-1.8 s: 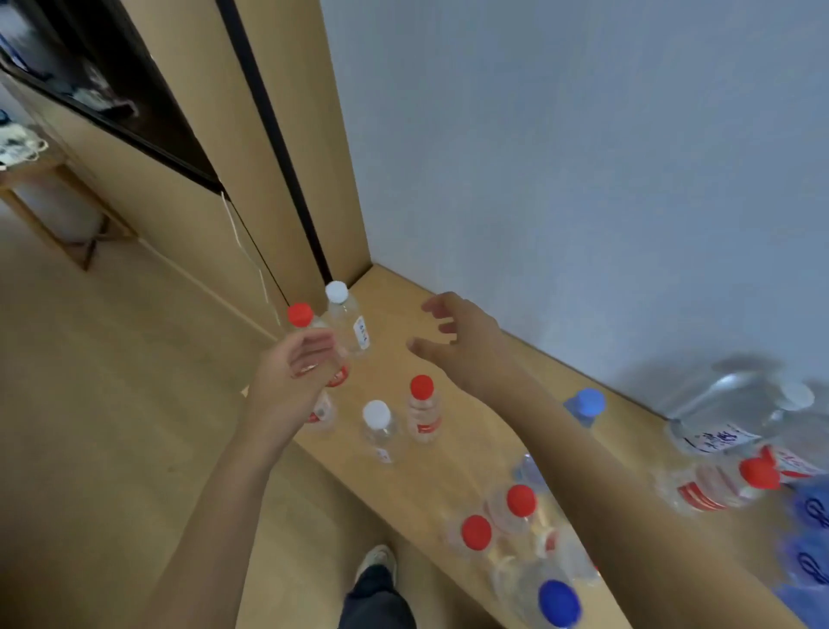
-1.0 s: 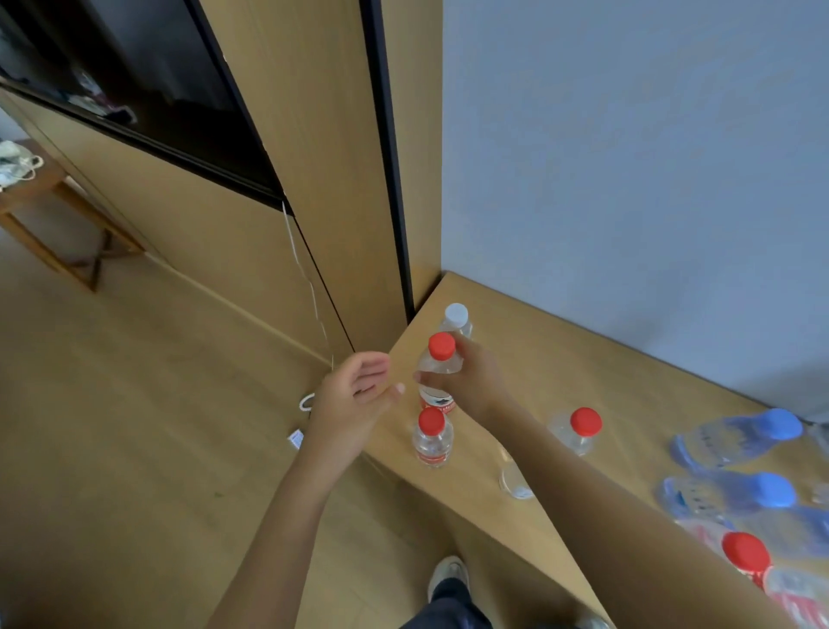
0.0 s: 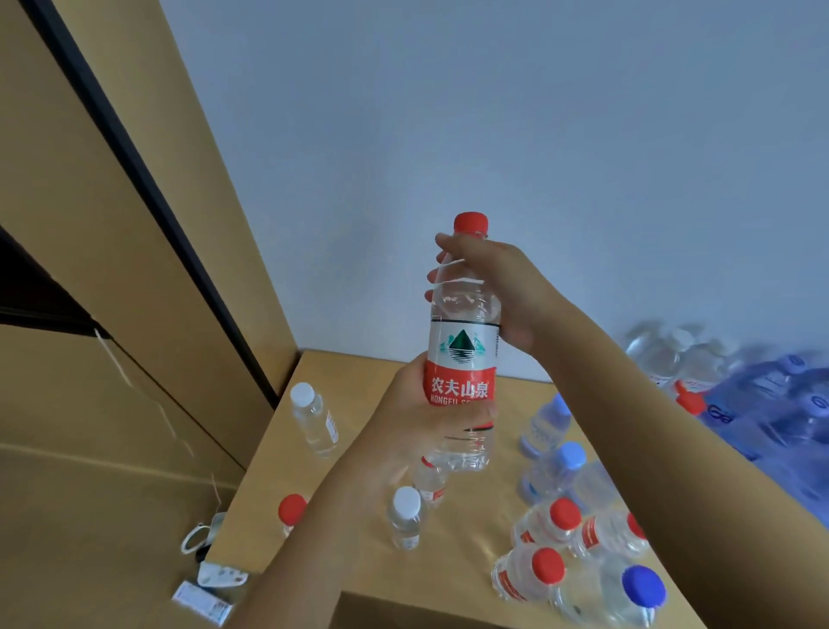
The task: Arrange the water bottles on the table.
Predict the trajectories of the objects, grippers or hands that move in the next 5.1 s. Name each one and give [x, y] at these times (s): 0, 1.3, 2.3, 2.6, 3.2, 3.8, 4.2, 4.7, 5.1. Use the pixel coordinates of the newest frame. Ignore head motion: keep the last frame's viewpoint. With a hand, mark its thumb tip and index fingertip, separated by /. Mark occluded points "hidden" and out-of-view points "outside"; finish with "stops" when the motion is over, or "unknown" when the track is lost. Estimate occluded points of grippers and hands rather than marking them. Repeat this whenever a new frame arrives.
tall red-capped Nongfu Spring bottle: [464, 342] [611, 357] stops
clear bottle with dark blue cap: [609, 593] [609, 593] [609, 593] [609, 593] [609, 593] [609, 593] [609, 588] [669, 540] [678, 375]
left hand: [497, 415]/[479, 366] [613, 382]/[596, 362] [610, 387]/[597, 369] [606, 369]/[579, 348] [555, 419]/[544, 390] [574, 520]/[567, 482] [548, 512]/[543, 480] [618, 576]/[608, 490] [714, 501]/[673, 407]
right hand: [434, 245]/[437, 263] [612, 322]/[607, 317] [610, 344]/[618, 326] [612, 328]/[627, 306] [589, 388]/[609, 365] [626, 548]/[665, 530] [594, 560]/[638, 562] [664, 501]/[696, 489] [693, 276]/[716, 268]

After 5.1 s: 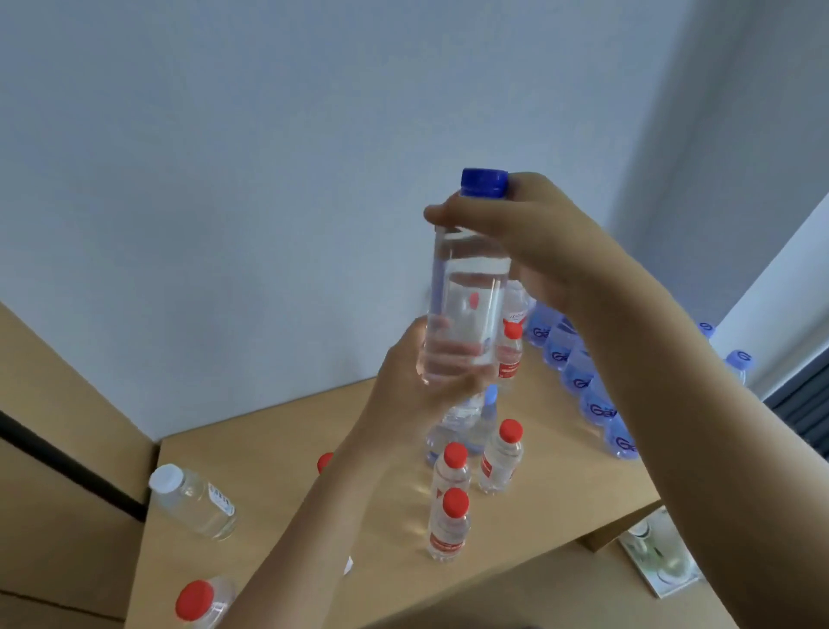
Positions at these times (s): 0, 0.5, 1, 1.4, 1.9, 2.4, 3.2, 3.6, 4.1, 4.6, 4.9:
clear bottle with dark blue cap: [466, 301] [383, 216] [389, 250] [437, 259] [495, 265] [571, 251] [562, 372] stops
small red-capped bottle: [509, 350] [509, 350] [509, 350] [509, 350] [509, 350] [509, 350] [509, 350] [509, 350] [509, 350] [505, 355] [461, 328]
left hand: [499, 369]/[468, 324] [380, 239]/[456, 243] [430, 326]/[451, 293] [472, 353]/[497, 311] [538, 356]/[528, 327] [595, 308]/[576, 290] [579, 415]/[551, 398] [570, 403]/[550, 388] [539, 374]/[534, 356] [465, 359]/[451, 346] [431, 361]/[413, 347]
right hand: [424, 221]/[442, 214] [369, 58]/[315, 122] [358, 79]/[341, 145] [402, 98]/[390, 146] [466, 127]/[456, 170] [550, 168]/[540, 192] [560, 359]/[551, 350] [560, 358]/[550, 345] [517, 333]/[507, 309] [503, 352]/[493, 335] [458, 321]/[451, 301]

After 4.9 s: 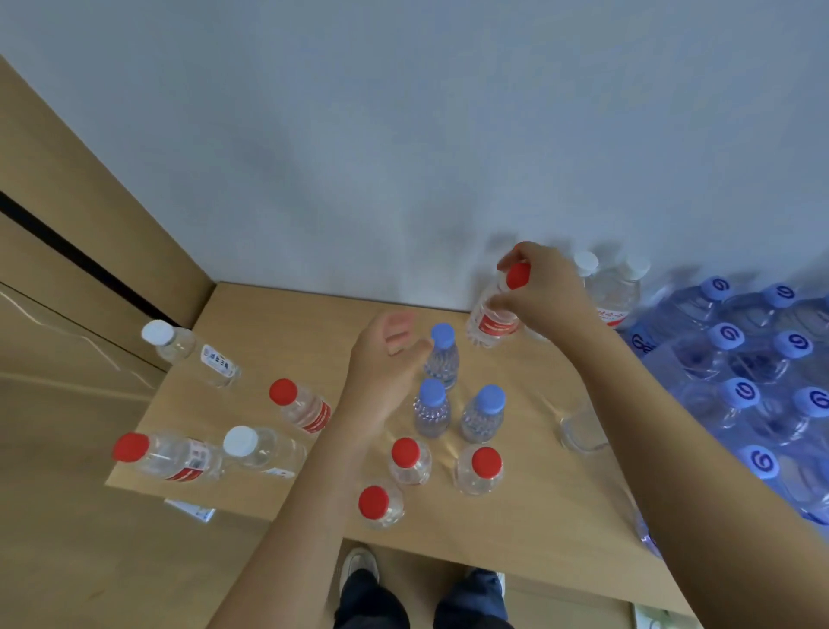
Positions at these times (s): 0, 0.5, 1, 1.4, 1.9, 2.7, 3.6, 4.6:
clear bottle with dark blue cap: [587, 429] [587, 429] [587, 429] [587, 429] [623, 421] [615, 372] [606, 342] [596, 349]
small red-capped bottle: [497, 309] [361, 345] [355, 380] [357, 376] stops
left hand: [426, 338]/[414, 311] [314, 352]/[301, 324] [298, 355]/[288, 333] [388, 341]/[383, 317] [604, 419]/[595, 388] [623, 436]/[607, 398] [598, 382]/[583, 357] [547, 328]/[530, 294]
right hand: [494, 299]/[499, 268] [350, 344]/[351, 318] [340, 380]/[340, 351] [418, 344]/[427, 305] [605, 402]/[625, 359] [612, 320]/[612, 324] [607, 323]/[609, 306] [596, 296]/[615, 247]

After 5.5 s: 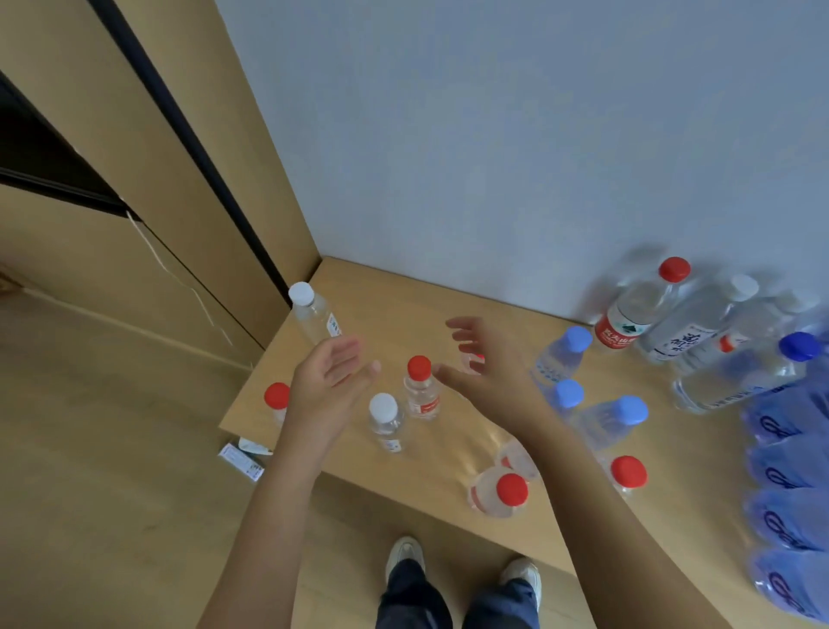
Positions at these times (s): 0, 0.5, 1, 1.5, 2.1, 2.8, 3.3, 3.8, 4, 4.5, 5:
white-capped bottle with narrow label: [386, 421] [386, 421] [386, 421] [386, 421] [386, 421] [389, 412] [441, 349] [549, 338] [635, 335] [735, 342] [698, 369]
left hand: [378, 360]/[363, 334] [334, 362]/[325, 336] [350, 376]/[342, 349] [354, 386]/[346, 361] [336, 391]/[331, 365] [363, 450]/[347, 397] [462, 435]/[449, 391] [587, 430]/[566, 384] [684, 393]/[645, 374] [743, 394]/[726, 361] [698, 398]/[683, 379]
right hand: [432, 365]/[446, 323] [387, 360]/[401, 324] [395, 391]/[409, 357] [395, 387]/[414, 353] [358, 382]/[375, 344] [359, 406]/[377, 392] [409, 279]/[418, 286] [549, 235]/[535, 252] [670, 233]/[636, 263] [772, 296]/[752, 294] [710, 364]/[722, 348]

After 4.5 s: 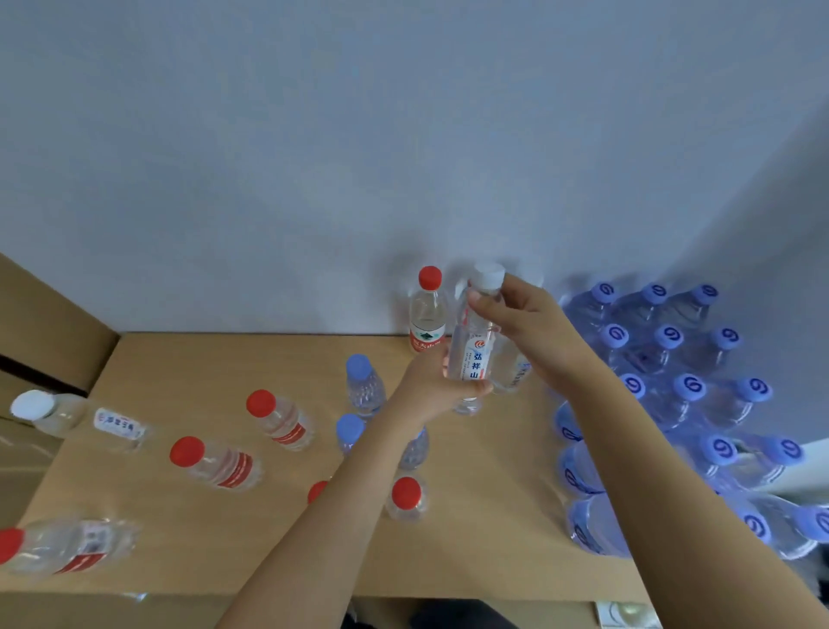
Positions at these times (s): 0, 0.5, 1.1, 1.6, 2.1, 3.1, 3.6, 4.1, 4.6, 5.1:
white-capped bottle with narrow label: [475, 337] [479, 361] [473, 352] [472, 345] [482, 347] stops
white-capped bottle with narrow label: [83, 419] [83, 419] [83, 419] [83, 419] [83, 419] [83, 419] [96, 402] [170, 327] [326, 319] [423, 324]
left hand: [491, 383]/[479, 354] [490, 385]/[480, 369] [468, 366]/[472, 375] [471, 356]/[475, 367] [391, 337]/[381, 309] [39, 445]/[18, 428] [86, 442]/[71, 407] [169, 382]/[178, 342] [329, 374]/[336, 330] [429, 375]/[422, 332]
right hand: [471, 296]/[464, 295] [471, 359]/[477, 342] [478, 352]/[478, 330] [485, 336]/[474, 311] [422, 295]/[426, 267] [51, 426]/[51, 374] [40, 402]/[59, 378] [79, 250]/[171, 281] [295, 250]/[304, 254] [412, 284]/[414, 274]

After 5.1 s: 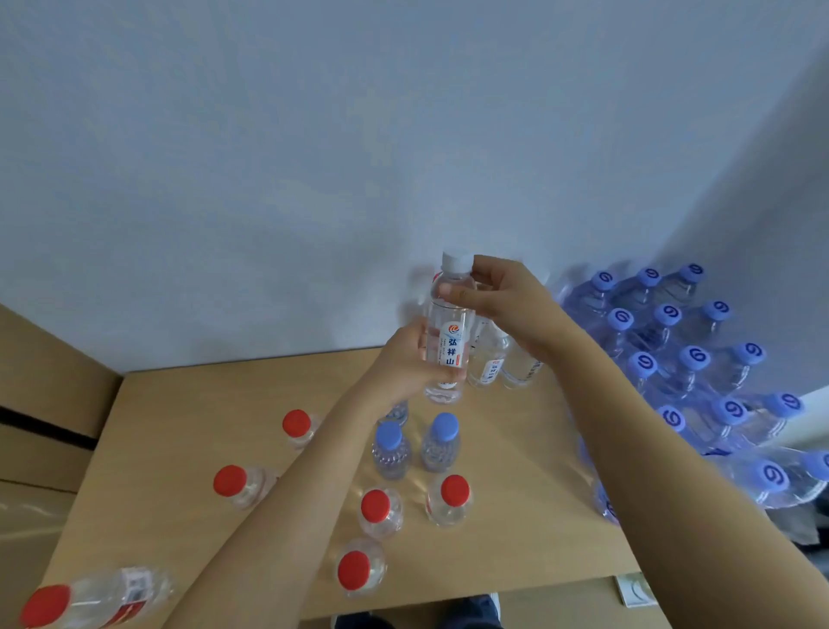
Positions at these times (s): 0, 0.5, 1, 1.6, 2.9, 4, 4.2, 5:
white-capped bottle with narrow label: [449, 327] [452, 359] [449, 353] [452, 347] [416, 380] stops
small light blue bottle: [390, 449] [390, 449] [390, 449] [390, 449] [390, 449] [390, 449] [387, 447] [376, 372]
left hand: [462, 375]/[447, 335] [462, 397]/[452, 366] [454, 380]/[447, 356] [461, 382]/[439, 355] [282, 413]/[278, 382] [323, 473]/[319, 445] [323, 461]/[318, 436] [394, 452]/[380, 403]
right hand: [442, 289]/[440, 280] [445, 351]/[449, 334] [451, 351]/[449, 328] [449, 337]/[450, 312] [311, 399]/[327, 374] [372, 458]/[386, 434] [370, 453]/[387, 434] [338, 325]/[366, 342]

